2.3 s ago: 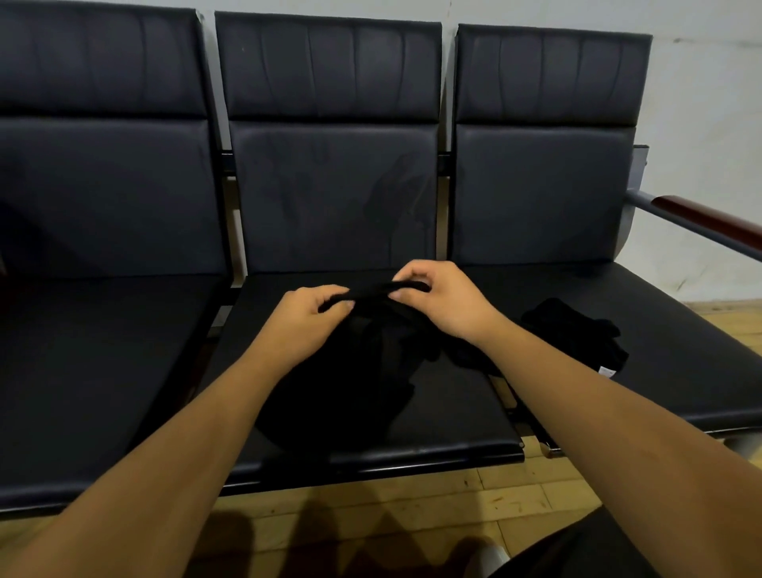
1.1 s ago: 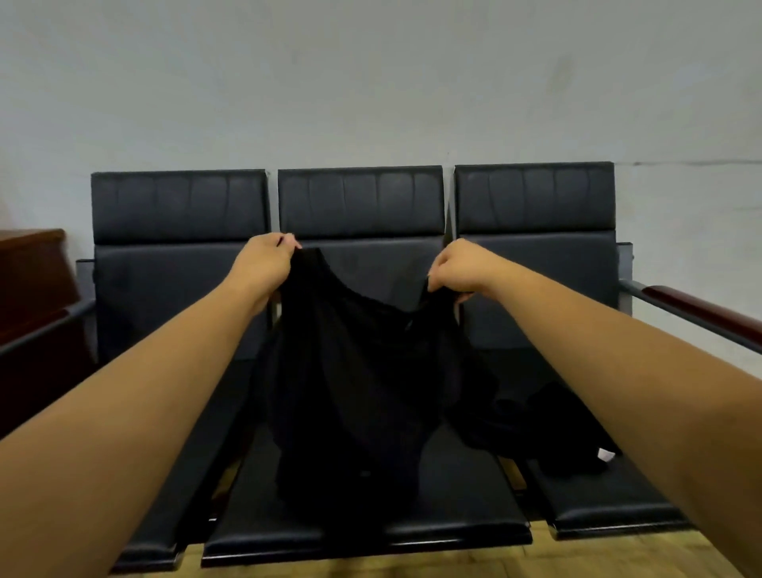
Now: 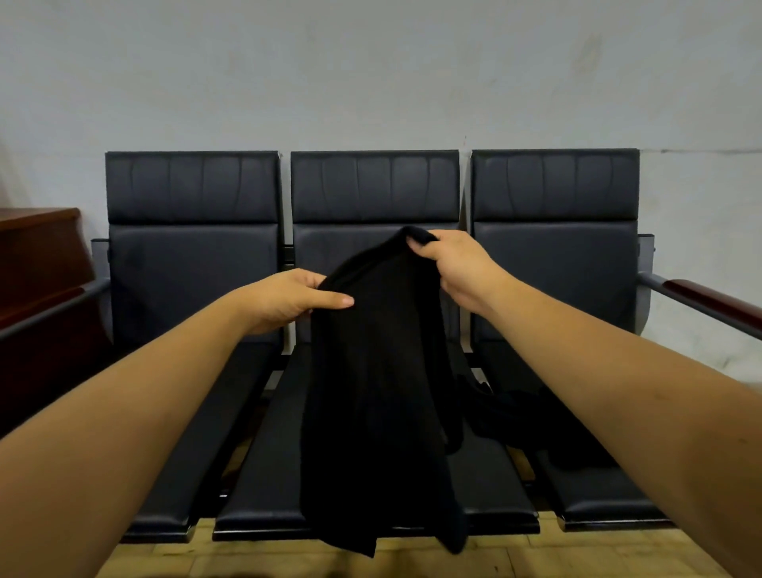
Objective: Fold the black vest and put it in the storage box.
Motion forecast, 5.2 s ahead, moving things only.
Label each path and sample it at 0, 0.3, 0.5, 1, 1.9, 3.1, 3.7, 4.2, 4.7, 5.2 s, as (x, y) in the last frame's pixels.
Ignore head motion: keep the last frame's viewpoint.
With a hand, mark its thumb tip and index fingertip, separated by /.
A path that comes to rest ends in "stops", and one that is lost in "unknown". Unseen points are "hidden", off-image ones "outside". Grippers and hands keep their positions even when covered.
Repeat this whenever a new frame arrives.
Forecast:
black vest: (379, 387) (366, 391) (385, 390) (371, 382) (377, 369) (371, 384) (377, 339) (377, 323) (372, 343) (376, 367)
left hand: (349, 305)/(355, 308) (314, 349)/(325, 344) (280, 339)/(287, 340) (339, 310)/(335, 306) (304, 315)/(318, 314) (349, 289)/(359, 291) (289, 264)/(292, 271) (254, 234)/(265, 236) (256, 233)/(265, 239) (278, 284)/(278, 283)
right hand: (405, 244)/(395, 247) (459, 234)/(448, 241) (496, 262)/(494, 273) (353, 290)/(359, 295) (429, 270)/(430, 260) (337, 322)/(336, 325) (426, 232)/(421, 236) (474, 202)/(472, 207) (460, 218)/(457, 220) (439, 260)/(437, 260)

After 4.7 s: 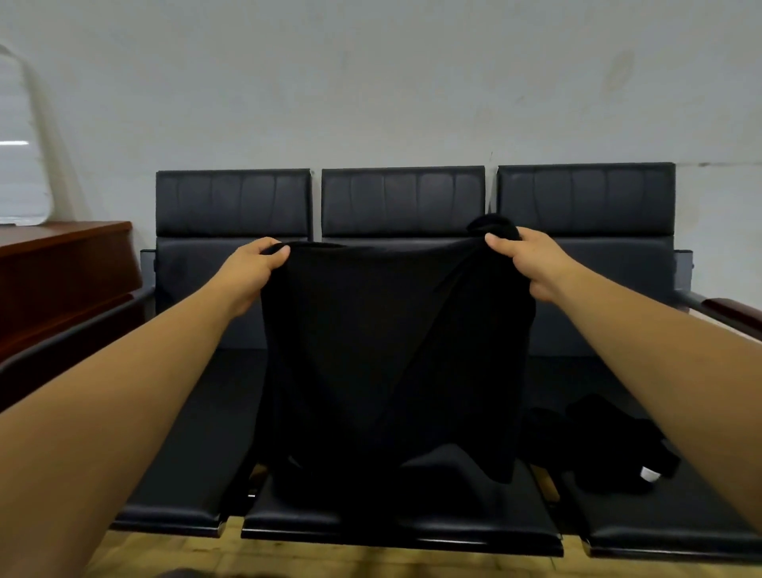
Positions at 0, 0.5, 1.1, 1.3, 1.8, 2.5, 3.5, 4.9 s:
black vest: (395, 355) (399, 379) (411, 290) (404, 398) (391, 451) (382, 472) (376, 473) (393, 364)
left hand: (290, 250)/(298, 255) (308, 296)/(308, 295) (347, 271)/(352, 270) (331, 373)/(333, 382) (306, 420)/(312, 408) (310, 423)/(308, 426) (288, 397)/(295, 395) (285, 283)/(291, 279)
right hand: (483, 237)/(480, 238) (462, 276)/(461, 276) (401, 274)/(405, 272) (367, 464)/(368, 444) (408, 480)/(414, 462) (442, 414)/(451, 410) (464, 400)/(460, 400) (483, 281)/(485, 278)

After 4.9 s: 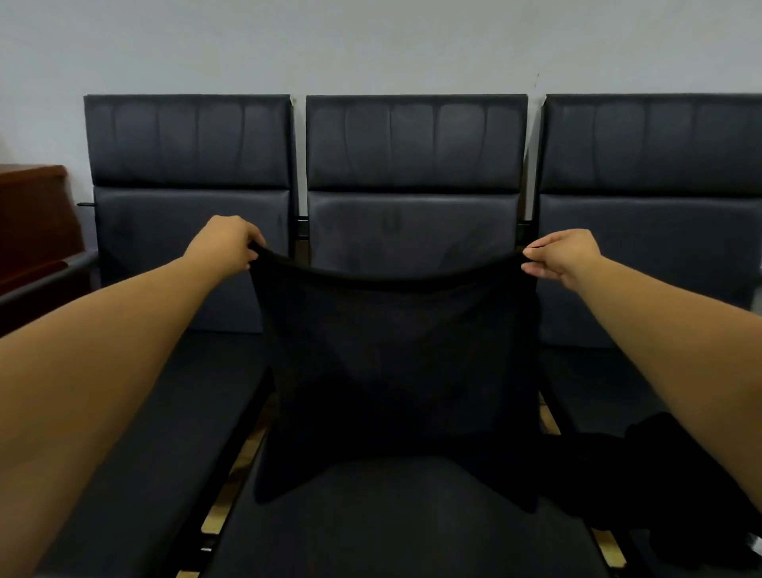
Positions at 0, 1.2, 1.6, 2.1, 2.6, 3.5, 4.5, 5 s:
black vest: (399, 369) (382, 465) (395, 474) (393, 479) (385, 503) (393, 519) stops
left hand: (250, 254)/(259, 248) (197, 543)/(211, 543) (321, 506)/(315, 454) (360, 574)/(363, 498) (343, 496)/(324, 444) (330, 420)/(318, 420) (321, 394)/(322, 397) (340, 386)/(346, 392)
right hand: (527, 256)/(530, 252) (529, 518)/(530, 525) (486, 457)/(494, 436) (462, 474)/(471, 433) (448, 501)/(461, 459) (416, 420)/(427, 422) (457, 434)/(447, 423) (461, 407)/(467, 406)

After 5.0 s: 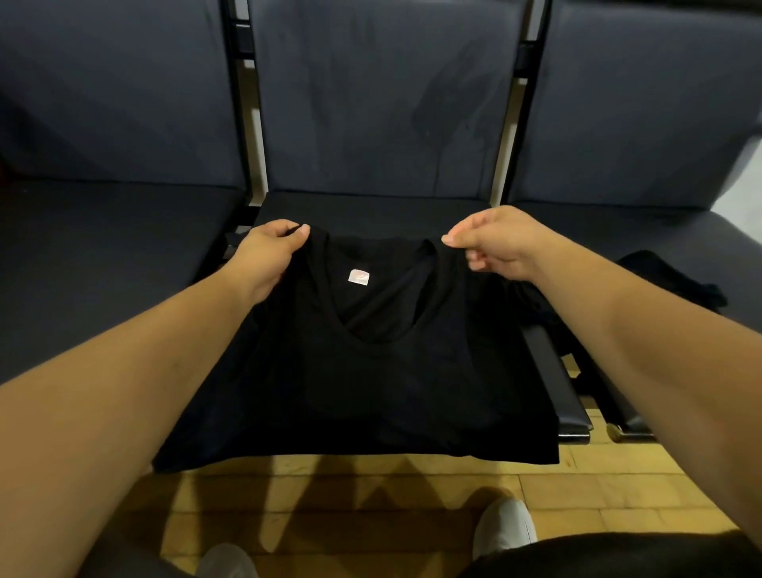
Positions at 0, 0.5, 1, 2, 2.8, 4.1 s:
black vest: (375, 355) (373, 355) (373, 355) (358, 309) (357, 304) (351, 302)
left hand: (309, 228)/(316, 235) (351, 298)/(339, 264) (326, 270)/(309, 246) (269, 204)/(253, 195) (182, 311)/(191, 300) (195, 366)/(201, 338)
right hand: (445, 244)/(452, 242) (398, 302)/(403, 278) (443, 274)/(444, 263) (438, 207)/(452, 201) (502, 289)/(504, 285) (500, 345)/(495, 330)

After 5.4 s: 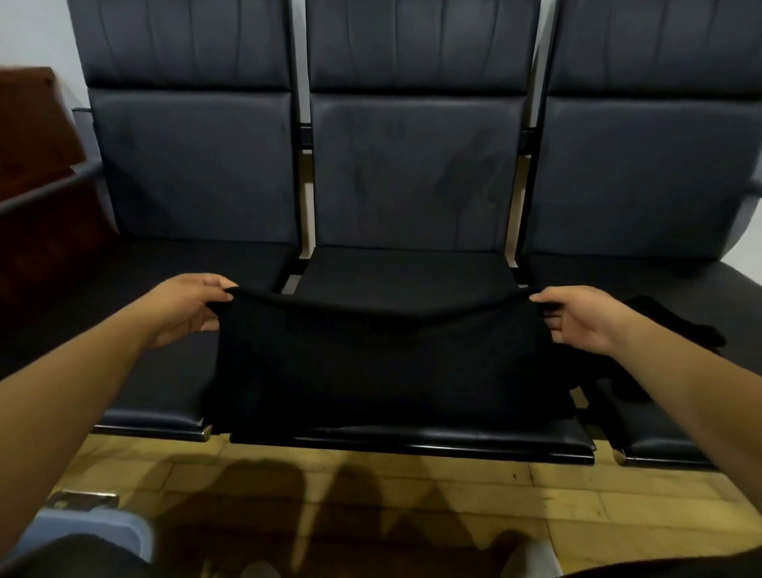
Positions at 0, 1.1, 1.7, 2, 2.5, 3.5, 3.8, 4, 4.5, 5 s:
black vest: (387, 364) (394, 371) (363, 367) (332, 367) (378, 380) (322, 313) (184, 330) (44, 400) outside outside
left hand: (226, 302)/(240, 299) (287, 368)/(258, 375) (242, 344)/(238, 349) (246, 306)/(252, 304) (364, 308)/(362, 321) (292, 258)/(316, 270) (105, 284)/(144, 290) outside outside outside
right hand: (531, 302)/(523, 300) (441, 359)/(448, 335) (387, 374)/(392, 343) (334, 375)/(343, 353) (398, 339)/(416, 347) (376, 320)/(358, 328) (241, 292)/(245, 292) (93, 318)/(111, 284) outside (39, 577)/outside

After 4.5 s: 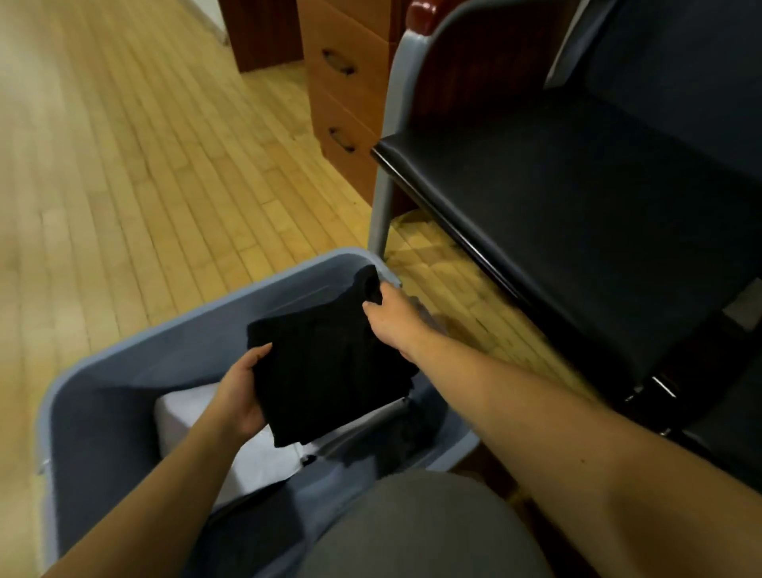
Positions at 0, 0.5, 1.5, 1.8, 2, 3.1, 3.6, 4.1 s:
left hand: (275, 348)/(291, 349) (280, 352)/(284, 359) outside outside outside outside outside outside
right hand: (363, 300)/(370, 280) (376, 344)/(369, 301) outside outside outside outside unknown

